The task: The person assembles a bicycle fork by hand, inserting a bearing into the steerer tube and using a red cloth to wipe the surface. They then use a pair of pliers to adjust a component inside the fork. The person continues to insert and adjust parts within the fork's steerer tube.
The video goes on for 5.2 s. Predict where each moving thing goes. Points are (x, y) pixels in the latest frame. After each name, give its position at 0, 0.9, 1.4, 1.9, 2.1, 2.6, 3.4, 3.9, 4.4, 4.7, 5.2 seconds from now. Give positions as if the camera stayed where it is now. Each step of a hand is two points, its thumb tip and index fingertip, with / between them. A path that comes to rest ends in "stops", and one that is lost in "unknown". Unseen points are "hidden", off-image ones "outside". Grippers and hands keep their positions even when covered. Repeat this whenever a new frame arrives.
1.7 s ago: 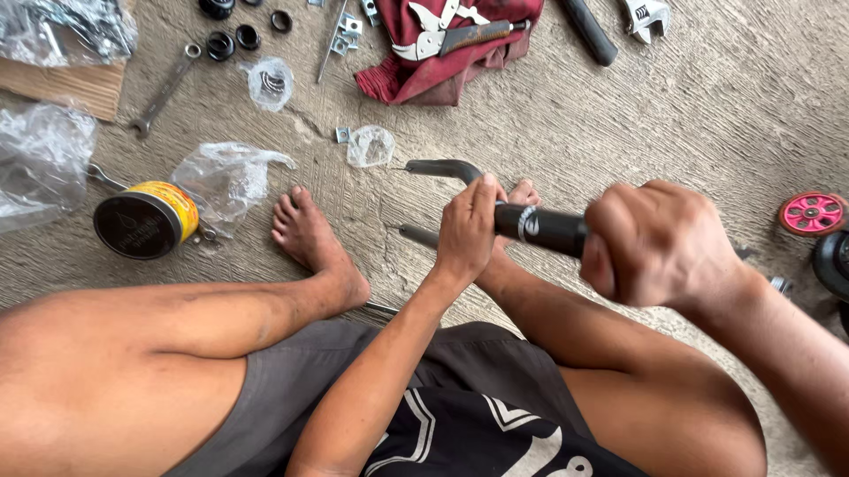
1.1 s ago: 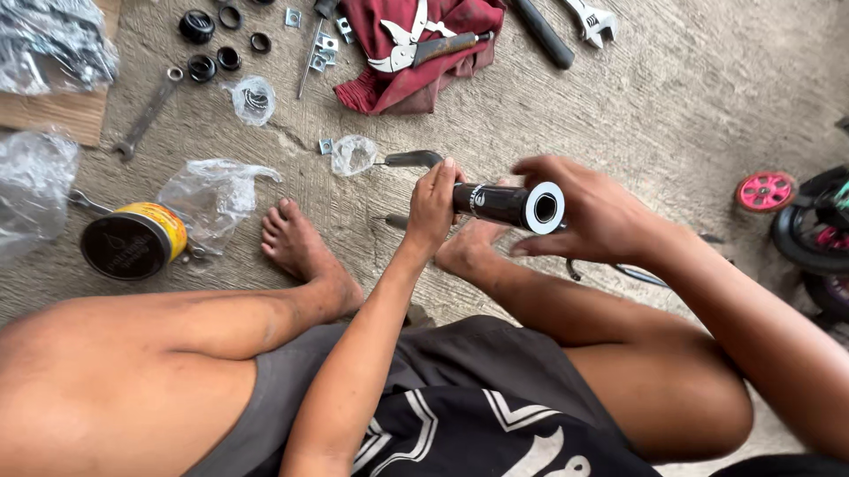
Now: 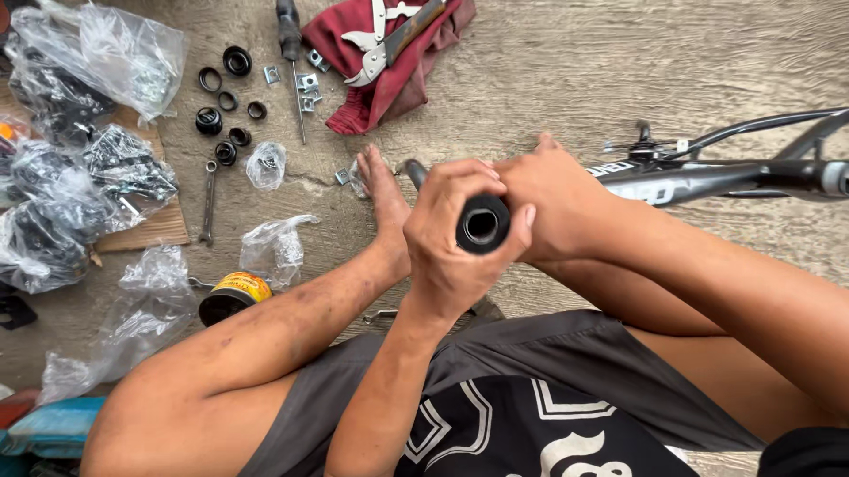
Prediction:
black Centrum bicycle frame: (659, 184) (656, 187) (650, 186) (646, 189) (643, 193) (643, 192) (637, 193) (636, 197) (635, 196) (636, 199) (636, 191)
black threaded headset ring: (482, 225) (483, 225) (483, 228) (482, 226) (482, 219) (483, 234) (481, 228) (480, 223) (480, 227) (479, 240) (484, 207)
left hand: (528, 209)/(493, 189) (529, 242)/(505, 208) (522, 218)/(501, 207) (519, 251)/(509, 225) (538, 218)/(493, 196) (514, 254)/(504, 236) (518, 230)/(495, 217) (527, 249)/(500, 222) (516, 234)/(495, 220) (508, 264)/(499, 244) (536, 216)/(493, 190)
right hand: (508, 242)/(506, 212) (519, 252)/(514, 218) (509, 250)/(490, 208) (513, 262)/(510, 229) (520, 260)/(482, 205) (510, 267)/(504, 229) (503, 263)/(476, 208) (504, 272)/(478, 215) (498, 263)/(480, 218) (500, 282)/(482, 227) (495, 255)/(488, 220)

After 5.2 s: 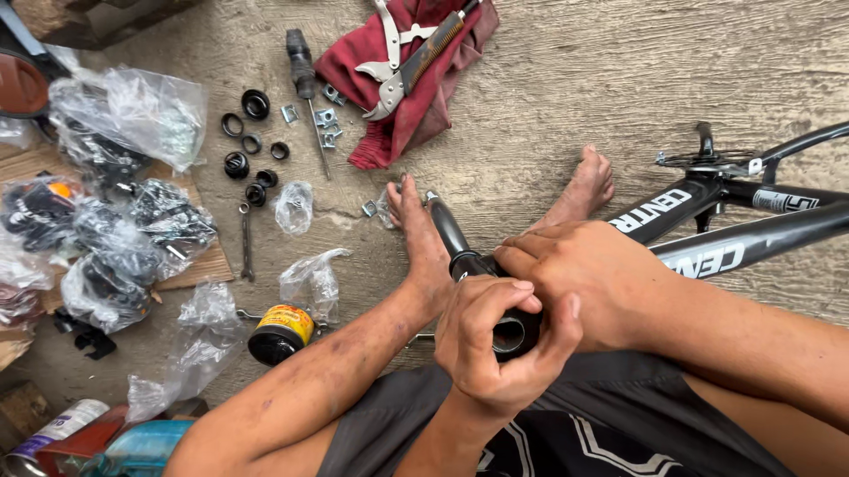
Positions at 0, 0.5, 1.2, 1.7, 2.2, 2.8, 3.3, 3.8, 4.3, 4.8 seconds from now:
black Centrum bicycle frame: (696, 246) (697, 251) (637, 262) (641, 266) (697, 250) (696, 253) (708, 263) (686, 264) stops
black bicycle fork: (452, 238) (454, 241) (454, 237) (486, 233) (467, 225) (460, 224) (456, 224) (465, 236) stops
locking pliers: (405, 66) (405, 66) (405, 66) (415, 60) (703, 15) outside (653, 372) (623, 356) (638, 360) (630, 361)
left hand: (575, 294)/(523, 282) (561, 300)/(541, 300) (584, 309)/(539, 286) (415, 197)/(400, 199) (585, 262)/(543, 245) (569, 296)/(533, 251) (537, 299)/(472, 253) (621, 412)/(621, 392) (403, 194)/(398, 196) (411, 183)/(393, 189)
right hand: (532, 315)/(522, 277) (535, 321)/(518, 277) (546, 175)/(518, 160) (423, 78)/(404, 51) (748, 19)/(677, 10) outside (706, 330)/(642, 354) (671, 335)/(606, 333) (671, 337)/(598, 331) (673, 335)/(600, 337)

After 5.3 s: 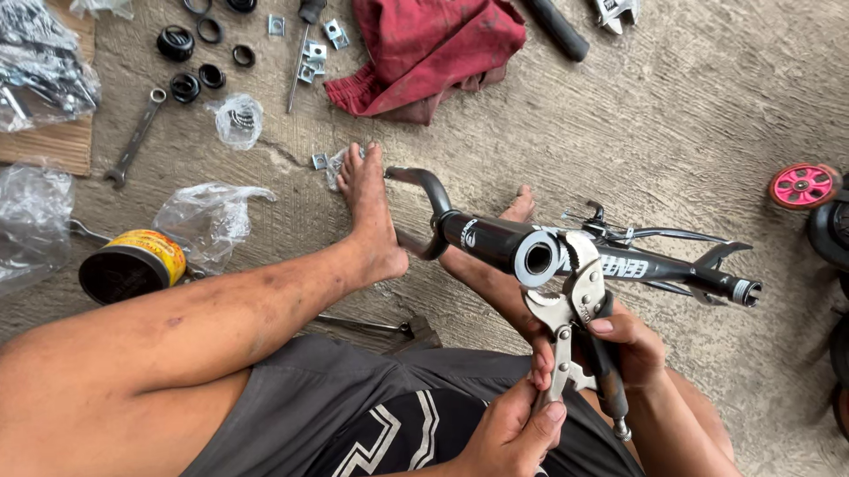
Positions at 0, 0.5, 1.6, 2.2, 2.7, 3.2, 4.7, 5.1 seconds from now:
black threaded headset ring: (537, 258) (537, 258) (537, 258) (537, 258) (537, 258) (537, 258) (536, 284) (522, 254)
locking pliers: (573, 334) (572, 333) (561, 323) (555, 328) (549, 328) (542, 331) (507, 357) (526, 317)
right hand: (601, 324)/(539, 317) (597, 319)/(538, 307) (586, 303)/(527, 298) (564, 316)/(520, 308) (556, 322)/(505, 308) (539, 323)/(504, 318) (518, 381)/(478, 351) (511, 442)/(597, 318)

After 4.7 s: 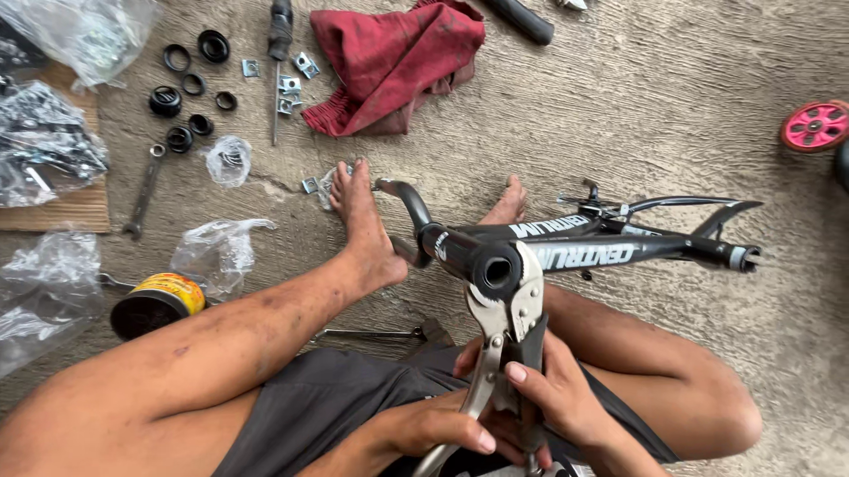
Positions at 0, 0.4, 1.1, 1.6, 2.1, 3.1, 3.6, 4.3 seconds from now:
black Centrum bicycle frame: (590, 252) (590, 252) (590, 252) (590, 252) (590, 252) (590, 252) (614, 241) (616, 235)
black bicycle fork: (419, 221) (419, 221) (419, 221) (419, 221) (419, 221) (419, 221) (407, 194) (400, 185)
black threaded headset ring: (496, 270) (492, 241) (501, 258) (492, 255) (491, 260) (497, 267) (500, 266) (506, 249)
locking pliers: (508, 347) (529, 310) (551, 269) (556, 257) (553, 265) (557, 263) (544, 261) (568, 250)
left hand: (364, 160)/(338, 164) (352, 162)/(336, 168) (358, 158)/(337, 163) (357, 160)/(335, 168) (358, 165)/(338, 172) (447, 275)/(430, 225) (462, 267)/(460, 230) (456, 226)/(455, 211)
right hand: (512, 368)/(478, 345) (521, 431)/(595, 296) (570, 349)/(615, 236) (574, 339)/(627, 238) (565, 342)/(621, 241) (536, 302)/(597, 235) (531, 301)/(584, 234) (567, 292)/(604, 229)

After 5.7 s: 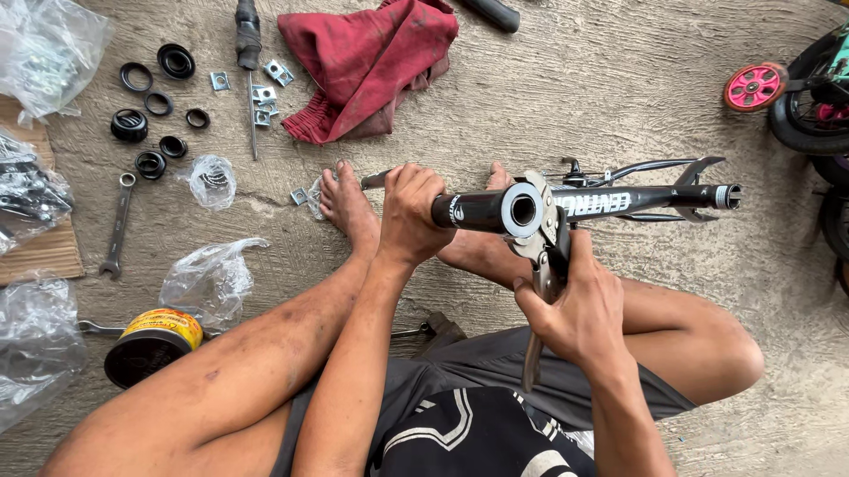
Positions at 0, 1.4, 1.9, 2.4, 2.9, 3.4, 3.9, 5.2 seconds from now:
black Centrum bicycle frame: (597, 203) (583, 207) (568, 199) (575, 199) (584, 209) (609, 216) stops
black bicycle fork: (385, 182) (412, 182) (407, 178) (402, 174) (408, 188) (398, 183) (406, 192) (415, 207)
black threaded headset ring: (523, 209) (519, 218) (519, 218) (519, 218) (519, 218) (524, 230) (529, 229) (540, 245)
locking pliers: (544, 258) (432, 291) (426, 297) stops
left hand: (451, 201)/(441, 200) (438, 225)/(428, 175) (429, 212)/(423, 189) (426, 222)/(434, 188) (428, 229)/(419, 192) (526, 226)/(489, 192) (516, 188)/(504, 179) (526, 217)/(513, 209)
right hand: (521, 282)/(560, 258) (426, 310)/(458, 273) (382, 257)/(379, 203) (357, 215)/(382, 165) (367, 217)/(399, 169) (374, 254)/(394, 199) (384, 250)/(401, 198) (399, 277)/(407, 231)

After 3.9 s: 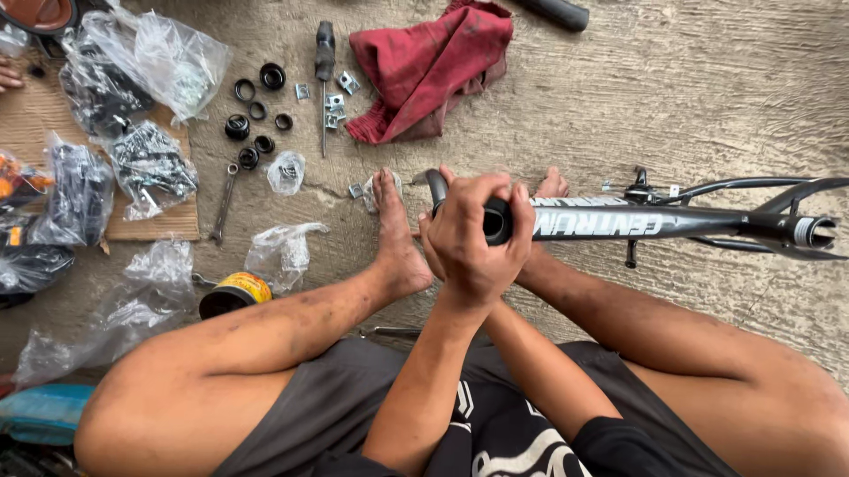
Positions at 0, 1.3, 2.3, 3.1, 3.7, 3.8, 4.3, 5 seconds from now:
black Centrum bicycle frame: (630, 223) (623, 223) (607, 209) (598, 165) (604, 208) (610, 217) (616, 219) (569, 195)
black bicycle fork: (436, 189) (440, 208) (439, 205) (484, 180) (478, 181) (482, 184) (494, 191) (480, 202)
black threaded headset ring: (494, 221) (496, 236) (494, 217) (313, 256) (313, 256) (313, 256) (390, 277) (358, 267)
left hand: (524, 187)/(503, 175) (532, 217)/(504, 205) (533, 210)/(514, 210) (558, 193)/(532, 135) (555, 206)/(497, 161) (556, 210)/(507, 162) (557, 224)/(535, 168) (558, 214)/(530, 180)
right hand: (421, 245)/(442, 197) (428, 271)/(441, 228) (433, 268)/(442, 229) (463, 203)/(467, 175) (603, 267)/(629, 160) (590, 269)/(611, 158) (609, 246)/(669, 198) (568, 216)/(578, 126)

